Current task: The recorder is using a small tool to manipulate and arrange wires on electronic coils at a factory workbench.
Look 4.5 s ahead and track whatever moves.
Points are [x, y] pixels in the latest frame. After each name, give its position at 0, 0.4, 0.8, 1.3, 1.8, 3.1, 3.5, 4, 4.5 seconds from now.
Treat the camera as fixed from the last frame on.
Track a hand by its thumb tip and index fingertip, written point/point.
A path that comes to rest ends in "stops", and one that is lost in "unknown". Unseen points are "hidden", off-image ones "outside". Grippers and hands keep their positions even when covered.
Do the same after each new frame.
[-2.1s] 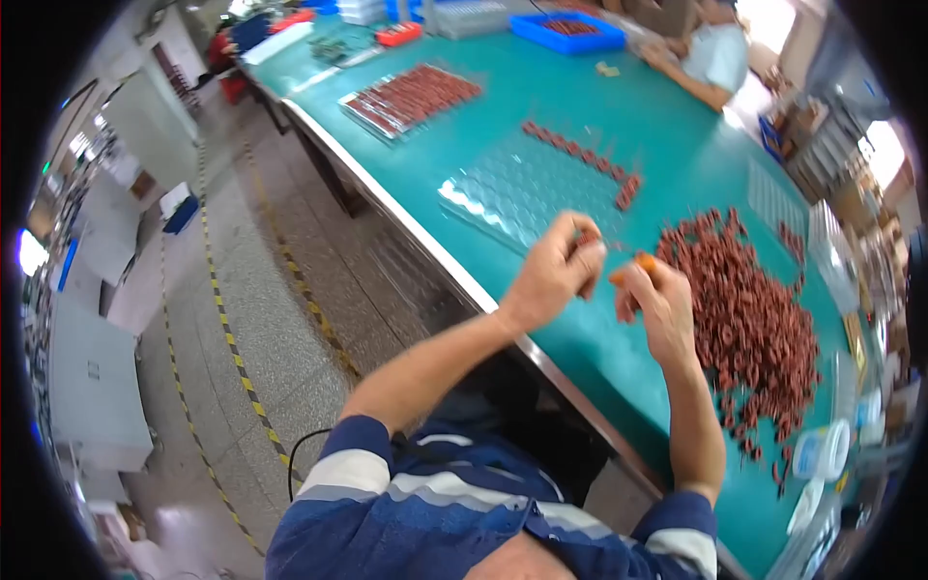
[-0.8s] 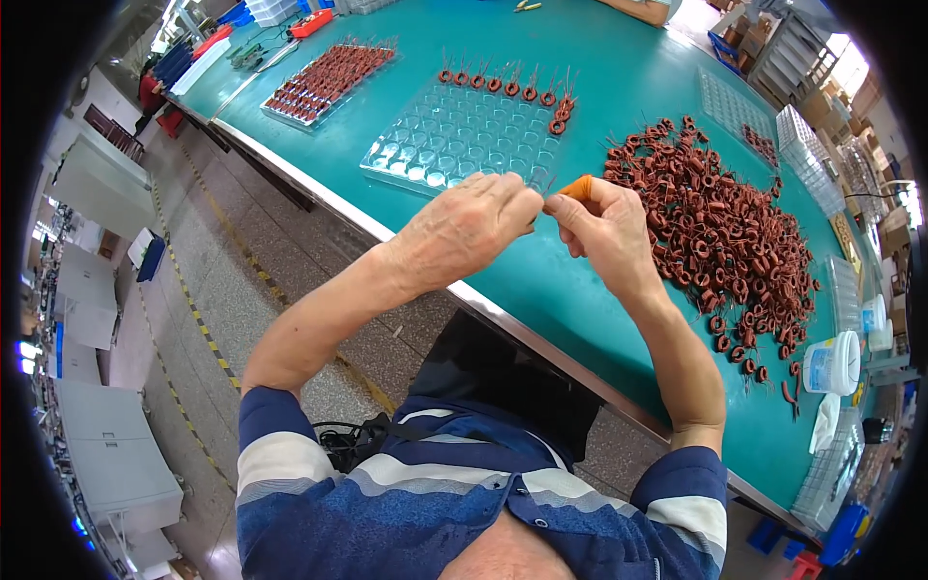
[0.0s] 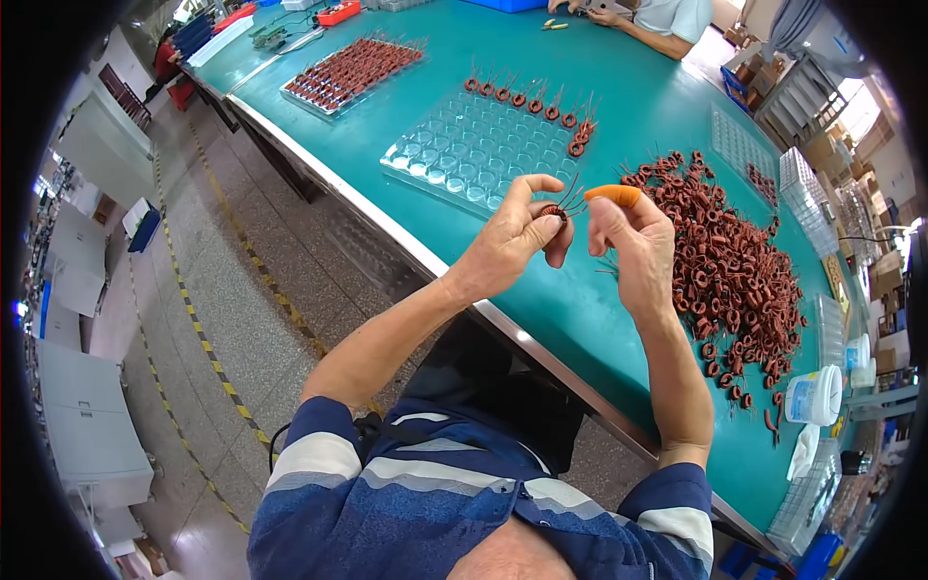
red wire-wound ring coil: [552, 216] [547, 214] [545, 216] [575, 123] [562, 130] stops
red wire-wound ring coil: hidden hidden hidden hidden hidden [560, 242] [569, 254] [579, 261] [573, 254]
left hand: [556, 214]/[564, 201] [556, 203]/[570, 207] [556, 212]/[562, 212] [521, 204]/[518, 165] [514, 204]/[511, 183] [559, 224]/[567, 239] [582, 270]/[578, 250] [594, 278]/[590, 252] [589, 263]/[591, 238]
right hand: [599, 199]/[589, 201] [611, 189]/[604, 175] [576, 213]/[589, 186] [585, 105]/[585, 101] [589, 124]/[584, 103] [569, 257]/[579, 220] [591, 238]/[587, 229] [600, 241]/[596, 237] [605, 243]/[617, 246]

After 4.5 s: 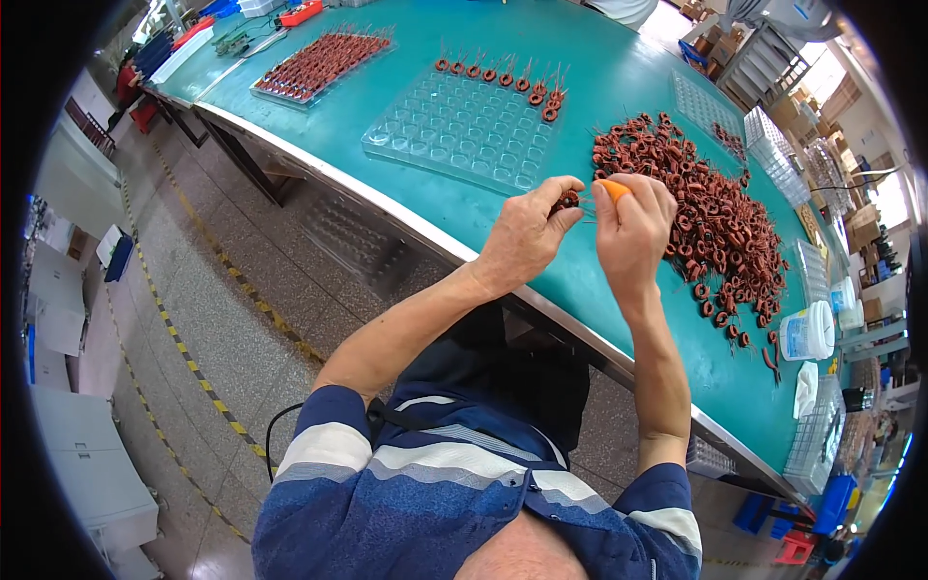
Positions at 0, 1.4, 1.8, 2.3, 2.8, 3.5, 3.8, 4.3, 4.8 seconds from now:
red wire-wound ring coil: [566, 203] [555, 189] [537, 174] [557, 182] [547, 197] [547, 196] [553, 197] [546, 211] [534, 201]
left hand: [582, 210]/[580, 187] [571, 190]/[569, 190] [550, 177]/[554, 172] [566, 191]/[569, 176] [547, 181]/[553, 200] [562, 200]/[551, 204] [566, 206]/[561, 197] [559, 219]/[557, 203] [548, 208]/[543, 201]
right hand: [595, 189]/[606, 191] [600, 185]/[587, 183] [626, 175]/[611, 165] [595, 182]/[573, 189] [585, 188]/[572, 191] [579, 192]/[578, 200] [591, 189]/[576, 193] [578, 193]/[565, 197] [598, 175]/[585, 189]

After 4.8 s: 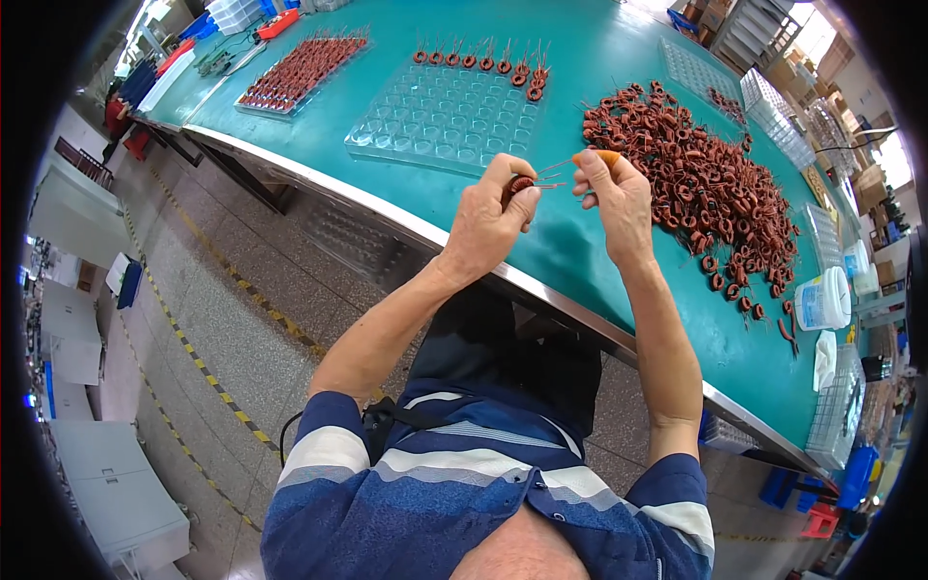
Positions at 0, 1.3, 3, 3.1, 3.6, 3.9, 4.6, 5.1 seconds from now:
red wire-wound ring coil: [521, 186] [536, 174] [519, 191] [526, 194] [517, 74] [498, 73] stops
red wire-wound ring coil: hidden hidden hidden hidden hidden hidden [606, 204] [572, 184]
left hand: [535, 191]/[530, 185] [543, 182]/[538, 173] [540, 193]/[532, 182] [543, 201]/[537, 189] [507, 164]/[497, 132] [508, 172]/[499, 152] [505, 161]/[497, 146] [565, 194]/[570, 176]
right hand: [584, 152]/[574, 168] [563, 177]/[558, 195] [575, 167]/[571, 166] [555, 178]/[557, 171] [541, 58]/[540, 59] [512, 61]/[514, 61] [606, 214]/[595, 182] [591, 166]/[589, 159]

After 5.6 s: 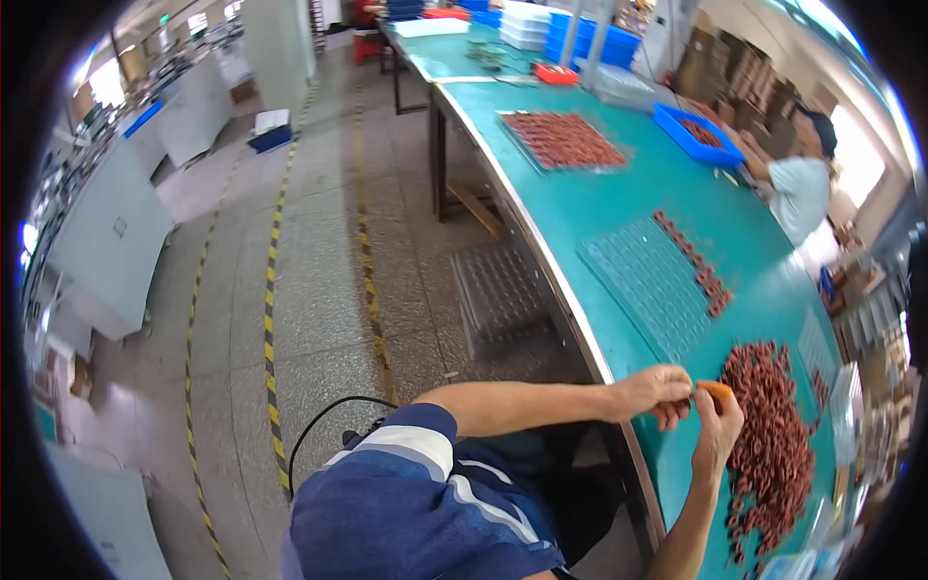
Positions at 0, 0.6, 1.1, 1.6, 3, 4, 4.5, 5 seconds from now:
red wire-wound ring coil: [684, 393] [677, 387] [671, 383] [672, 379] [662, 383] hidden hidden hidden
left hand: [688, 386]/[689, 396] [695, 385]/[688, 398] [683, 383]/[681, 386] [677, 390]/[682, 382] [669, 371]/[663, 389] [677, 393]/[674, 392] [685, 383]/[677, 390] [691, 386]/[689, 369]

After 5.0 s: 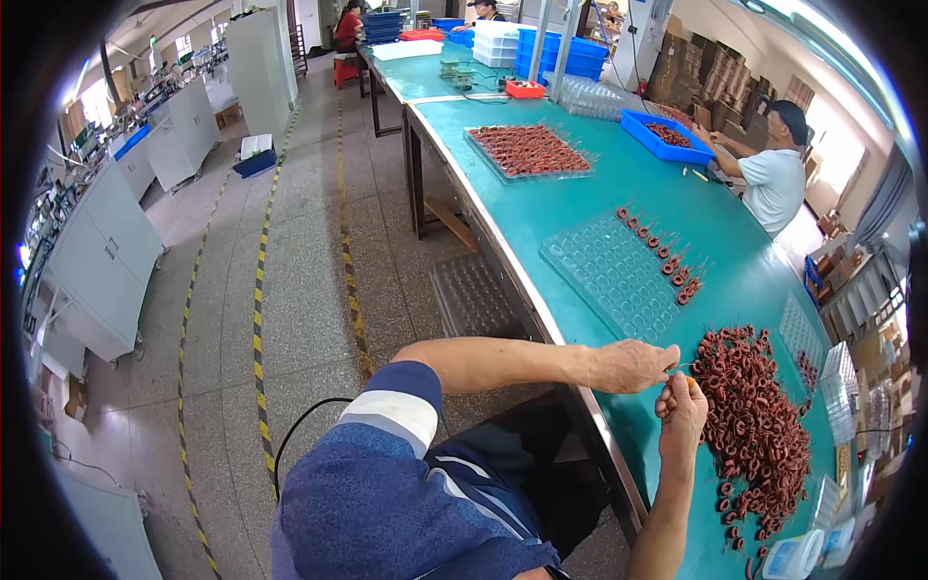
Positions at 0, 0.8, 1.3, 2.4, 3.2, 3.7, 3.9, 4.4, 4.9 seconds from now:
red wire-wound ring coil: hidden [662, 381] [660, 366] [665, 356] [658, 260] stops
red wire-wound ring coil: hidden hidden hidden hidden hidden hidden [735, 382] [759, 402] [801, 413]
left hand: [665, 376]/[663, 361] [668, 398]/[665, 376] [667, 366]/[667, 366] [648, 356]/[655, 329] [627, 347]/[635, 330] [628, 338]/[631, 325] stops
right hand: [683, 371]/[672, 381] [686, 381]/[680, 389] [688, 375]/[678, 382] [689, 349]/[685, 347] [684, 256]/[691, 245] [720, 382]/[729, 373] [736, 388]/[742, 386] [766, 410]/[771, 406] [798, 405]/[808, 409]

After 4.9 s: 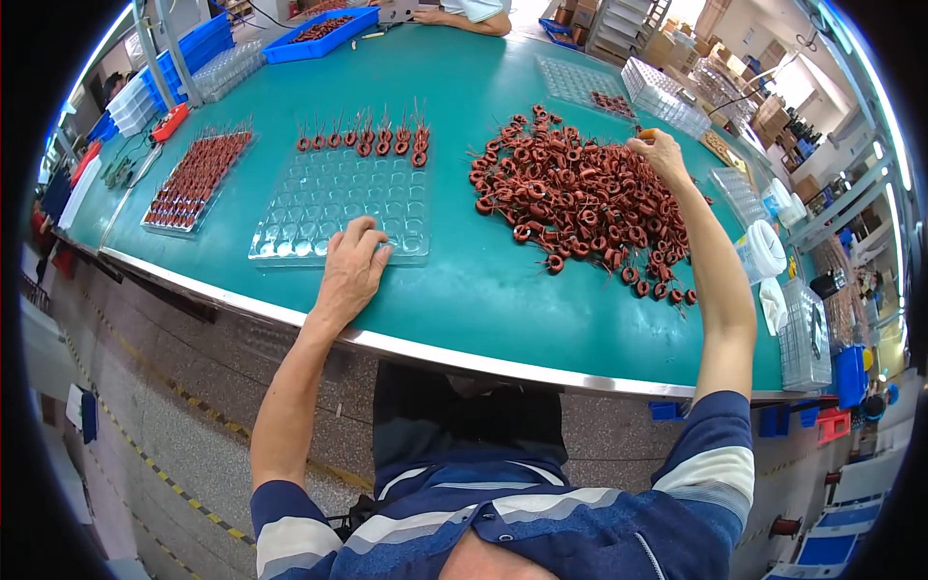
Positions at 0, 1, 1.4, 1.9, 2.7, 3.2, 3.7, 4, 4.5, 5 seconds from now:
red wire-wound ring coil: [638, 144] [469, 225] [466, 248] [450, 260] [424, 258] [437, 255] [447, 256] [437, 268] [446, 275] [435, 271]
left hand: [386, 250]/[382, 241] [468, 234]/[469, 216] [465, 243]/[481, 245] [447, 237]/[469, 249] [443, 264]/[448, 247] [453, 261]/[451, 244] [464, 263]/[463, 248] [436, 260]/[451, 263] [444, 269]/[459, 277] [445, 266]/[455, 265]
right hand: [629, 140]/[642, 135] [480, 200]/[488, 203] [486, 224]/[490, 222] [485, 234]/[495, 231] [491, 233]/[477, 234] [475, 243]/[462, 248] [502, 228]/[484, 240] [479, 243]/[478, 223] [471, 252]/[475, 254] [471, 250]/[471, 244]

